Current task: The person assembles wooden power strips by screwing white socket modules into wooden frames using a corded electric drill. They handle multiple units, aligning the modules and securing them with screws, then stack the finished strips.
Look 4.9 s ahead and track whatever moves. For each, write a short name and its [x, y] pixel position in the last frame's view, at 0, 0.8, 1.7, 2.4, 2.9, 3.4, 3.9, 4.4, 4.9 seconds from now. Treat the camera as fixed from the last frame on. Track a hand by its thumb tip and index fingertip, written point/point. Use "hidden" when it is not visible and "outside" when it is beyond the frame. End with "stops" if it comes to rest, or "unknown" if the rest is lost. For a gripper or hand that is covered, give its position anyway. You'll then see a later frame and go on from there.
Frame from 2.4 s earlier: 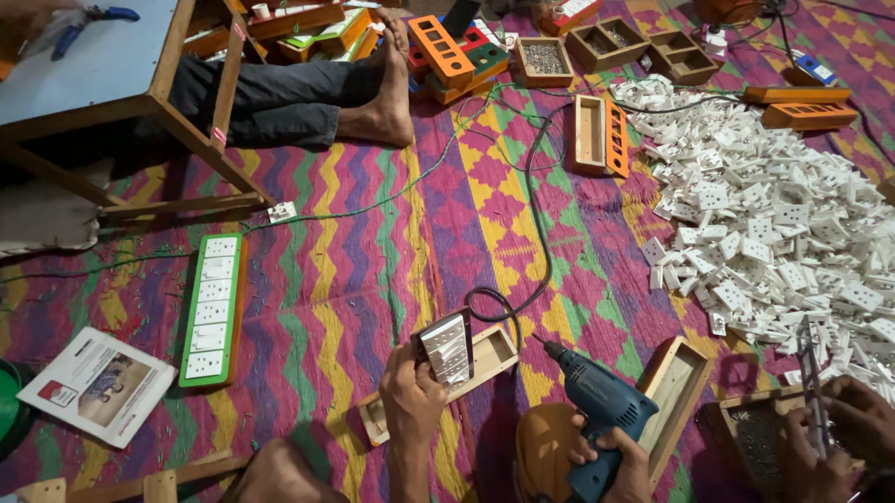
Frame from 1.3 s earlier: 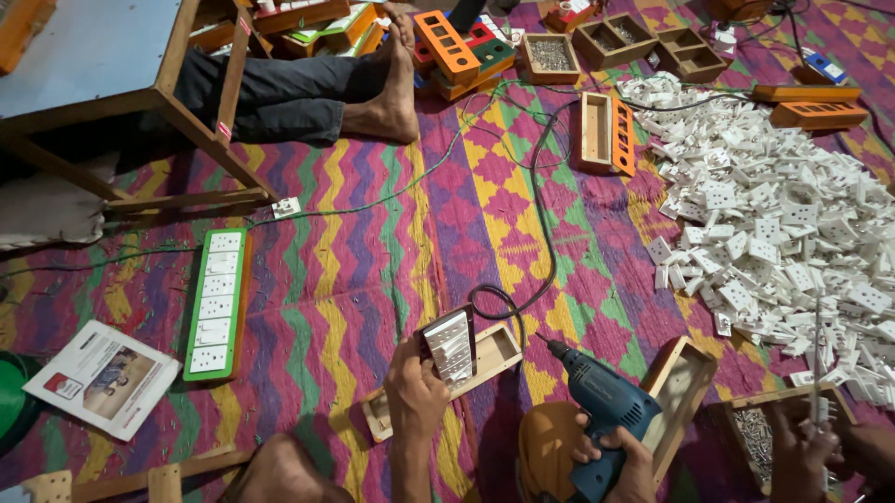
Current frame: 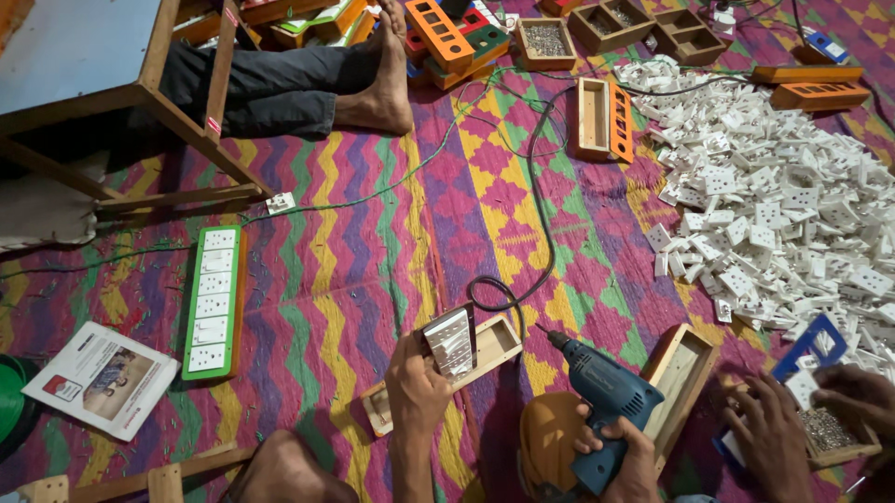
left hand: [425, 359]/[433, 344] [426, 361]/[434, 348] [426, 353]/[431, 350] [424, 352]/[434, 348] [423, 355]/[432, 349] [422, 354]/[431, 350] [422, 358]/[428, 348] [428, 347]/[425, 335] [440, 346]/[428, 341]
right hand: [609, 430]/[591, 396] [608, 428]/[591, 395] [608, 427]/[589, 397] [607, 426]/[589, 397] [608, 426]/[590, 395] [607, 428]/[590, 396] [607, 428]/[589, 397] [607, 422]/[586, 394] [601, 383]/[569, 381]

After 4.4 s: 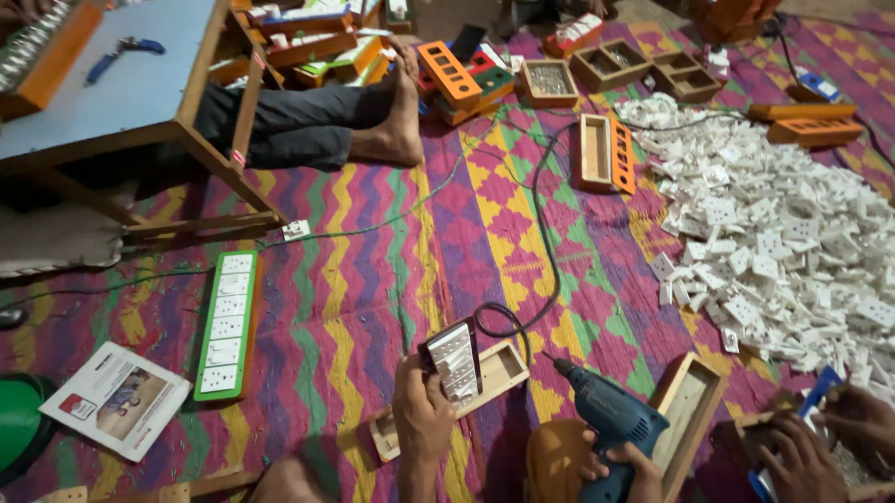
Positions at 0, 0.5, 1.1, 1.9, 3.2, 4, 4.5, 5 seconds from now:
blue corded electric drill: [613, 414] [609, 412] [549, 409] [626, 399] [540, 448] [539, 458] [538, 459] [524, 464]
purple faceplate with white sockets: [453, 363] [456, 364] [457, 362] [452, 359] [458, 339] [457, 339] [461, 342] [455, 335]
right hand: [616, 453]/[595, 424] [609, 414]/[577, 411] [545, 415]/[529, 409] [625, 423]/[603, 411] [544, 502]/[561, 440] outside/[569, 448] outside/[569, 452] outside/[553, 448]

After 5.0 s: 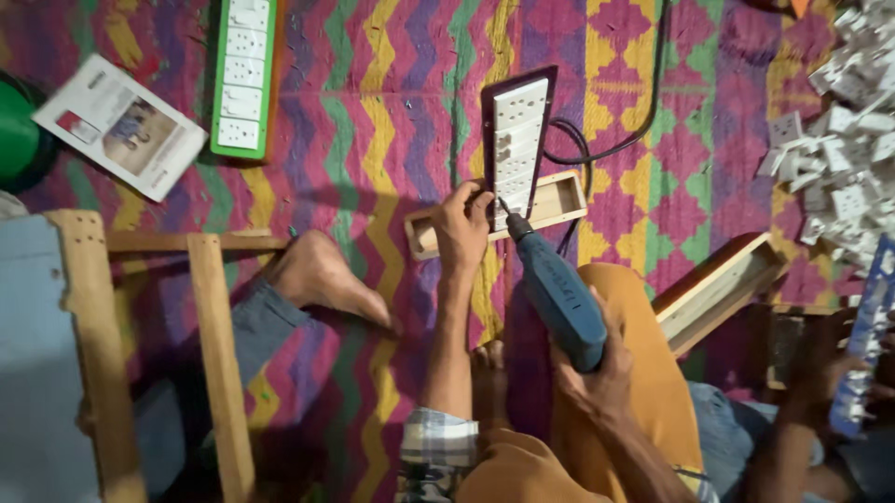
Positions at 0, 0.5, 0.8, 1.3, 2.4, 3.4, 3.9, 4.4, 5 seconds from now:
blue corded electric drill: [561, 296] [558, 296] [566, 299] [557, 293] [552, 295] [554, 298] [557, 294] [693, 186] [647, 196]
purple faceplate with white sockets: [517, 148] [521, 149] [524, 148] [514, 142] [511, 141] [493, 141] [489, 145] [358, 153] [284, 264]
left hand: [487, 192]/[481, 187] [489, 194]/[483, 193] [491, 195]/[483, 194] [488, 205]/[480, 198] [494, 211]/[483, 195] [491, 214]/[477, 185] [489, 215]/[475, 189] [446, 219]/[411, 200] [397, 275]/[337, 252]
right hand: [557, 340]/[597, 290] [556, 342]/[596, 291] [560, 340]/[601, 293] [554, 334]/[592, 285] [555, 338]/[588, 287] [554, 335]/[587, 288] [557, 330]/[585, 289] [717, 210]/[684, 206] [684, 207]/[650, 233]

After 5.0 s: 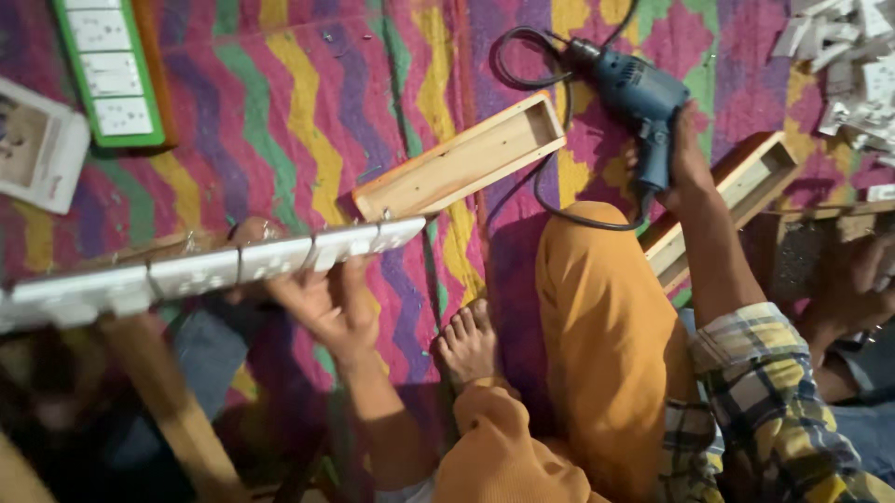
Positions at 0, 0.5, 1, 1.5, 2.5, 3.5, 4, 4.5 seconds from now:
purple faceplate with white sockets: [210, 271] [215, 285] [219, 287] [222, 257] [262, 203] [445, 159] [401, 136] outside
long wooden box frame: [461, 161] [461, 161] [461, 161] [461, 161] [461, 161] [462, 156] [416, 143] outside
left hand: [352, 253]/[272, 241] [324, 285]/[246, 279] [311, 280]/[233, 274] [353, 268]/[315, 242] [387, 251]/[352, 232] [430, 230]/[367, 183] [384, 206]/[329, 154] [23, 94]/[31, 102]
right hand: [685, 102]/[646, 137] [495, 229]/[489, 222] [469, 204]/[475, 190] [390, 51]/[384, 43] [453, 136]/[450, 126] [576, 144]/[532, 87] [693, 218]/[701, 186] [747, 258]/[736, 237]

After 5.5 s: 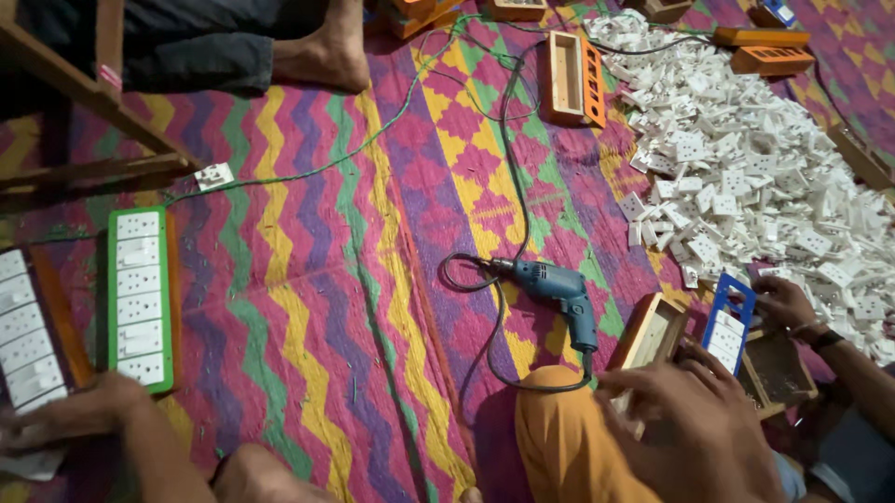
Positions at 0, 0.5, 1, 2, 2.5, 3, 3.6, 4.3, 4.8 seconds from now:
purple faceplate with white sockets: [25, 335] [84, 408] stops
long wooden box frame: [53, 324] [144, 419] stops
left hand: [78, 372]/[28, 383] [505, 362]/[498, 340] outside/[374, 491] outside/[357, 474] outside outside outside [463, 477]/[461, 419] [509, 337]/[496, 324]
right hand: [671, 423]/[652, 407] [669, 385]/[656, 354] [593, 432]/[600, 411] [537, 482]/[557, 487] [541, 484]/[559, 490] [537, 479]/[557, 483] [583, 450]/[596, 461] [640, 500]/[657, 482] [615, 484]/[632, 478]

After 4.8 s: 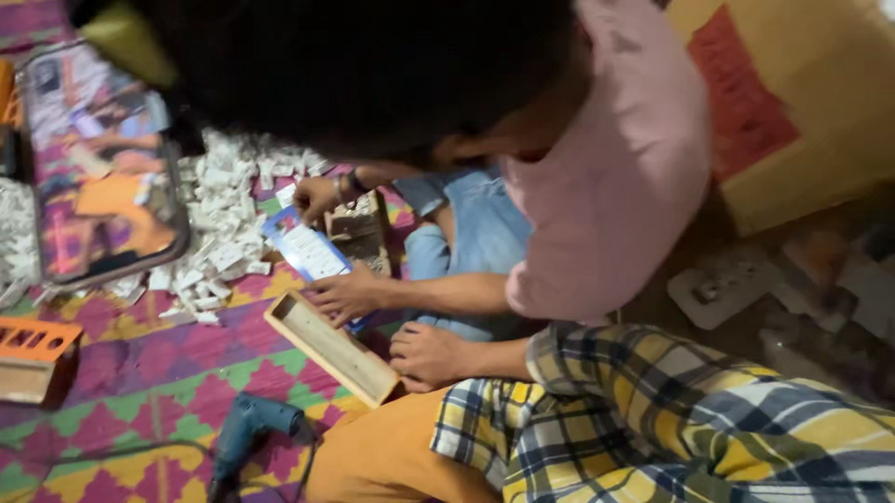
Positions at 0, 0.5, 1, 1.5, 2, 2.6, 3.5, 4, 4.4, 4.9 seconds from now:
blue corded electric drill: [249, 426] [249, 426] [244, 435] [251, 435] [257, 420] [256, 418] [252, 424] [246, 424] [243, 427] outside
left hand: [301, 439]/[295, 440] outside outside outside outside/[293, 497] [306, 479]/[307, 474] [301, 483]/[303, 479] [299, 484]/[296, 480] [317, 485]/[295, 478] outside
right hand: [408, 385]/[406, 367] [406, 355]/[397, 347] [402, 347]/[398, 341] [405, 342]/[399, 337] [410, 338]/[404, 334] [347, 262]/[341, 264] [354, 266]/[341, 270] [343, 256]/[332, 258] [336, 253]/[330, 254] [289, 316]/[280, 319]

